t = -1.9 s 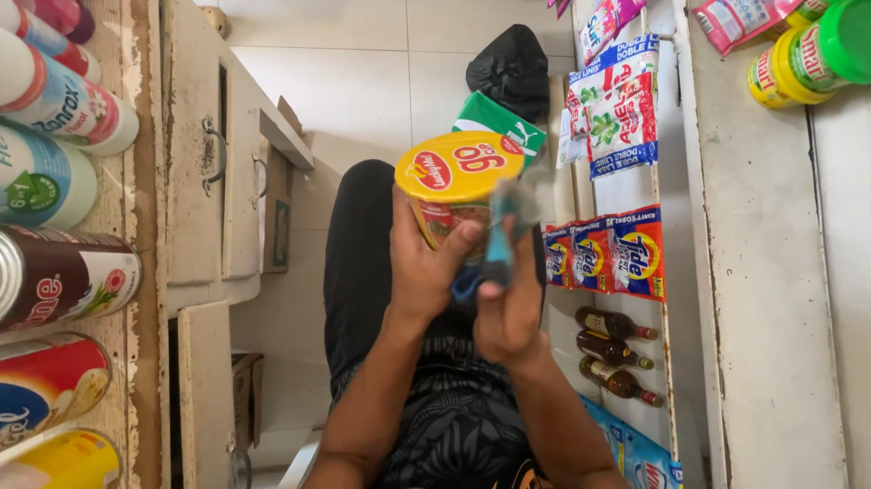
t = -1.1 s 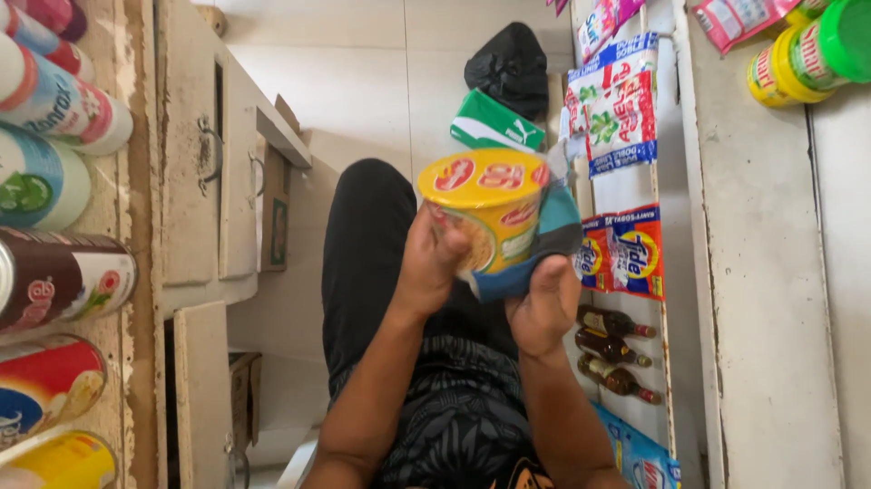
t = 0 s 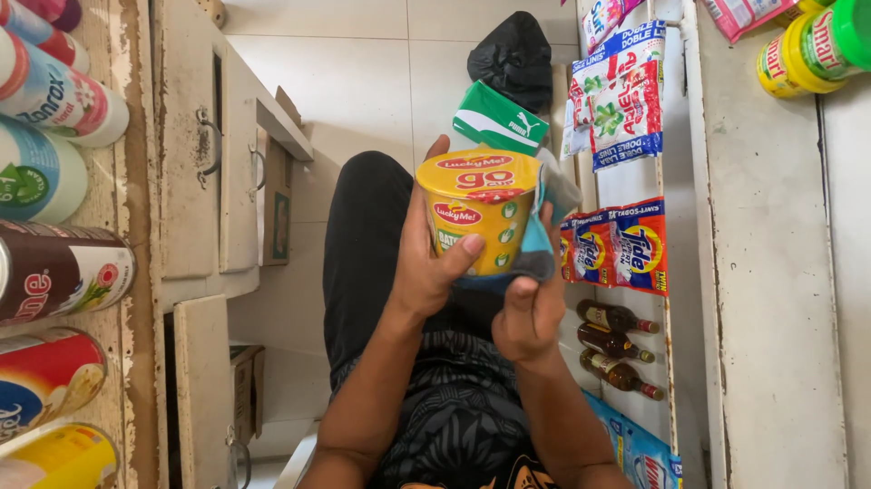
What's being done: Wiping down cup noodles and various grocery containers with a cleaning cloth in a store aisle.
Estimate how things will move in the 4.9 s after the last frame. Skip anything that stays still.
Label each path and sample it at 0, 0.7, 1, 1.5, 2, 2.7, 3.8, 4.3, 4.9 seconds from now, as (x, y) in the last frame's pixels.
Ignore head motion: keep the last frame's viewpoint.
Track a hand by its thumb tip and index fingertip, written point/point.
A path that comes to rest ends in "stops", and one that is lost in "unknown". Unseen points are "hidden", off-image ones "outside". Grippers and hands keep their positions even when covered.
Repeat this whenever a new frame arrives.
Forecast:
yellow Lucky Me noodle cup: (478, 211) (489, 199) (511, 193) (579, 101) (575, 98) (571, 97) (486, 184) (491, 177) (455, 161)
blue and grey cleaning cloth: (539, 234) (534, 222) (531, 230) (561, 162) (574, 137) (565, 165) (510, 206) (540, 189) (491, 201)
left hand: (485, 244)/(442, 142) (503, 248)/(447, 144) (520, 239)/(459, 135) (543, 337)/(541, 330) (524, 345)/(521, 341) (520, 362)/(519, 325) (436, 217)/(444, 165) (516, 224)/(473, 169) (456, 200)/(444, 159)
right hand: (519, 277)/(551, 213) (526, 242)/(573, 164) (529, 222)/(580, 134) (644, 123)/(634, 77) (663, 110)/(628, 64) (628, 110)/(613, 67) (495, 217)/(558, 126) (547, 214)/(564, 143) (482, 246)/(486, 193)

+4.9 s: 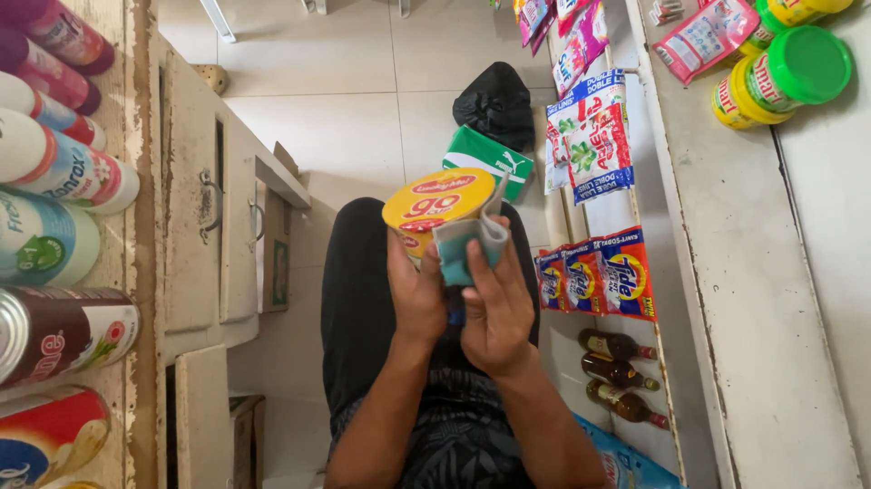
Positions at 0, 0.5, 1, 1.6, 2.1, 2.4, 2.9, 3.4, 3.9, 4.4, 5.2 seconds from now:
yellow Lucky Me noodle cup: (437, 212) (462, 235) (459, 236) (466, 238) (471, 236) (508, 266) (476, 267) (477, 263) (488, 288) (478, 260) (505, 279)
blue and grey cleaning cloth: (470, 247) (518, 252) (517, 250) (505, 278) (510, 284) (563, 288) (503, 259) (507, 277) (527, 291) (515, 313) (534, 302)
left hand: (437, 248)/(428, 209) (467, 265)/(452, 224) (481, 271)/(450, 227) (488, 276)/(452, 228) (510, 277)/(447, 215) (528, 325)/(486, 216) (517, 316)/(482, 222) (512, 327)/(476, 221) (495, 356)/(490, 242) (421, 275)/(455, 243) (483, 340)/(491, 258)
right hand: (463, 290)/(465, 240) (525, 275)/(529, 224) (513, 289)/(522, 242) (506, 285)/(525, 243) (532, 271)/(528, 265) (592, 263)/(597, 251) (504, 307)/(479, 242) (499, 341)/(478, 276) (576, 305)/(517, 251) (528, 327)/(546, 255) (570, 305)/(542, 280)

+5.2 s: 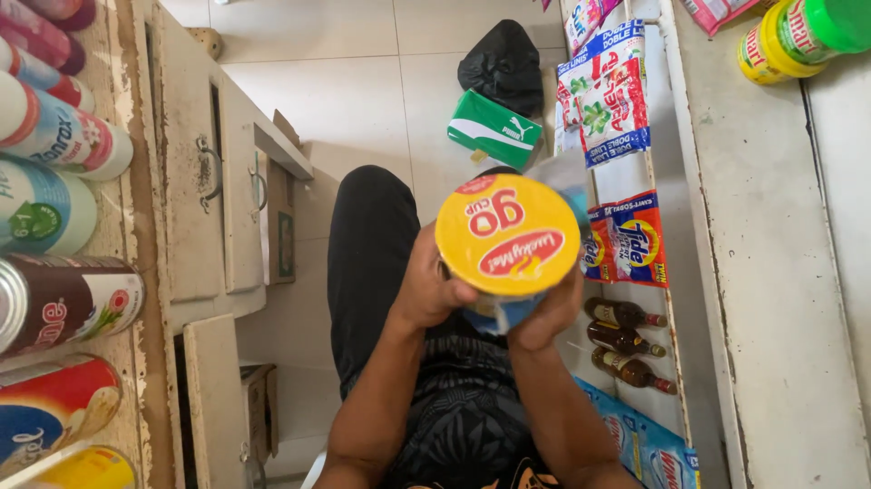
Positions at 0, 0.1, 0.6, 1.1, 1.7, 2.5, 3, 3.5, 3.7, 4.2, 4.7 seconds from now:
yellow Lucky Me noodle cup: (506, 242) (507, 237) (505, 256) (514, 202) (529, 228) (541, 232) (528, 203) (513, 201) stops
blue and grey cleaning cloth: (538, 265) (531, 268) (552, 223) (578, 228) (558, 280) (570, 275) (563, 265) (547, 261) (555, 253) (554, 247) (552, 246)
left hand: (482, 307)/(492, 219) (485, 285)/(494, 206) (472, 292)/(497, 230) (544, 275)/(489, 181) (528, 282)/(500, 190) (540, 302)/(508, 197) (528, 259)/(481, 178) (523, 262)/(463, 177) (526, 266)/(460, 180) (524, 262)/(465, 182) (520, 260)/(467, 177)
right hand: (575, 267)/(547, 241) (579, 245)/(546, 226) (583, 249)/(536, 228) (574, 261)/(553, 221) (584, 263)/(561, 234) (565, 240)/(550, 214) (554, 238)/(554, 204) (557, 235)/(571, 212) (563, 235)/(573, 222) (552, 235)/(560, 222) (552, 236)/(564, 227)

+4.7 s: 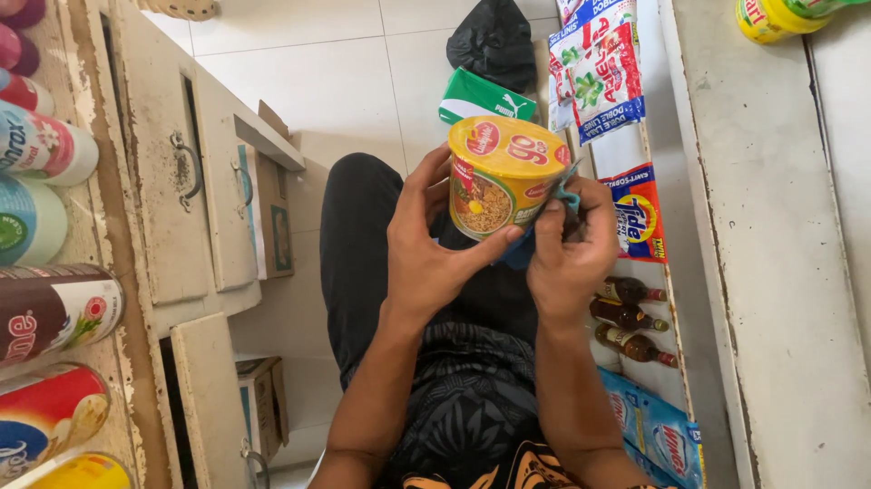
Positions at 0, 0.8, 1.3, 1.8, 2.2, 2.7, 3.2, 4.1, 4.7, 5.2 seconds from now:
yellow Lucky Me noodle cup: (504, 177) (453, 178) (478, 197) (491, 229) (473, 228) (402, 234) (384, 241) (407, 262) (668, 324) outside
blue and grey cleaning cloth: (550, 217) (535, 210) (560, 202) (559, 233) (523, 216) (446, 213) (423, 252) (457, 285) (652, 329) outside
left hand: (514, 236)/(451, 150) (497, 226)/(434, 163) (499, 225)/(470, 172) (512, 297)/(469, 160) (507, 259)/(443, 142) (458, 245)/(394, 141) (458, 262)/(384, 155) (486, 273)/(426, 151) (640, 368)/(617, 216) outside
right hand: (549, 207)/(561, 197) (570, 232)/(559, 197) (612, 209)/(587, 162) (534, 227)/(563, 166) (579, 209)/(536, 139) (468, 239)/(445, 177) (414, 319)/(391, 264) (480, 268)/(431, 187) (712, 322)/(686, 260) outside/(846, 459)

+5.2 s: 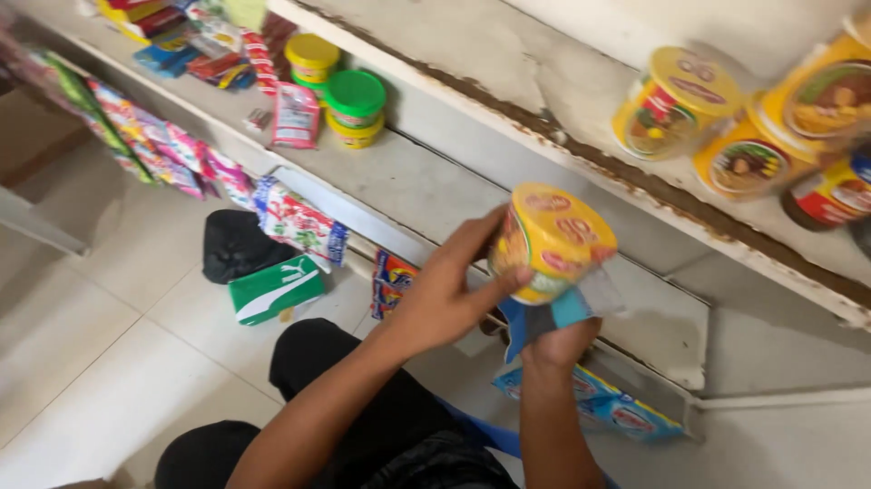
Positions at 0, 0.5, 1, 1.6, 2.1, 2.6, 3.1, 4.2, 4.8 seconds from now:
yellow Lucky Me noodle cup: (547, 244) (586, 241) (624, 168) outside outside outside outside hidden hidden
blue and grey cleaning cloth: (561, 310) (570, 305) (578, 279) (546, 264) (535, 253) (530, 243) (473, 254) outside outside
left hand: (531, 279)/(510, 207) (581, 295)/(525, 196) (583, 237)/(566, 146) (700, 73)/outside (686, 78)/(653, 1) (695, 86)/outside (502, 286)/(409, 149) outside outside
right hand: (579, 265)/(553, 264) (609, 271)/(611, 236) (643, 265)/(635, 219) (592, 251)/(567, 215) (577, 239)/(556, 209) (565, 240)/(545, 212) (504, 216)/(485, 198) outside outside

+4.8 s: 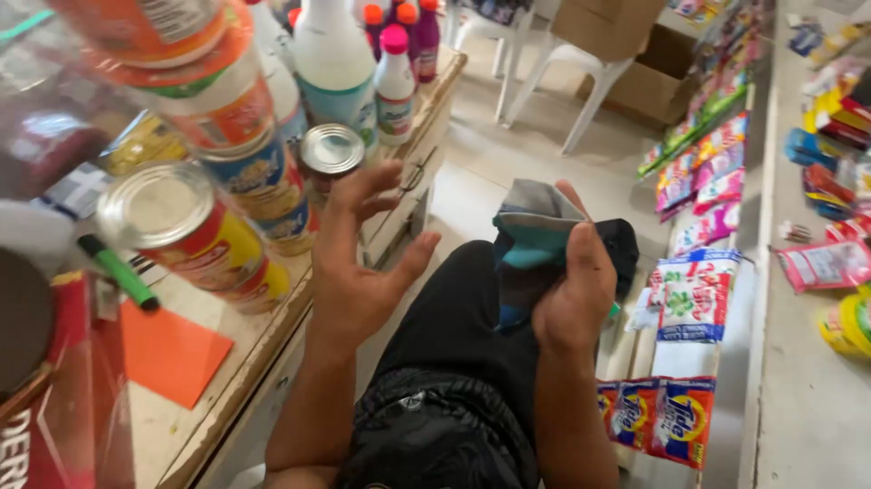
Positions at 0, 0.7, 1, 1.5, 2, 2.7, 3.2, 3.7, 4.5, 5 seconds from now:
blue and grey cleaning cloth: (531, 247) (598, 196) (564, 210) (557, 235) (554, 250) (624, 216) (617, 214) (629, 261) (655, 277) (601, 130)
orange Cup Noodles cup: (152, 27) (152, 27) (152, 27) (152, 27) (293, 81) (582, 194) (563, 202) (567, 235) (606, 252) (557, 139)
left hand: (441, 231)/(392, 163) (549, 189)/(535, 107) (501, 149)/(466, 61) (327, 100)/(219, 34) (347, 110)/(267, 91) (585, 243)/(549, 135) (577, 231)/(541, 140) (595, 273)/(559, 184) (616, 275)/(593, 190) (589, 141)/(556, 96)
right hand: (580, 228)/(566, 187) (654, 185)/(641, 144) (610, 194)/(589, 158) unknown

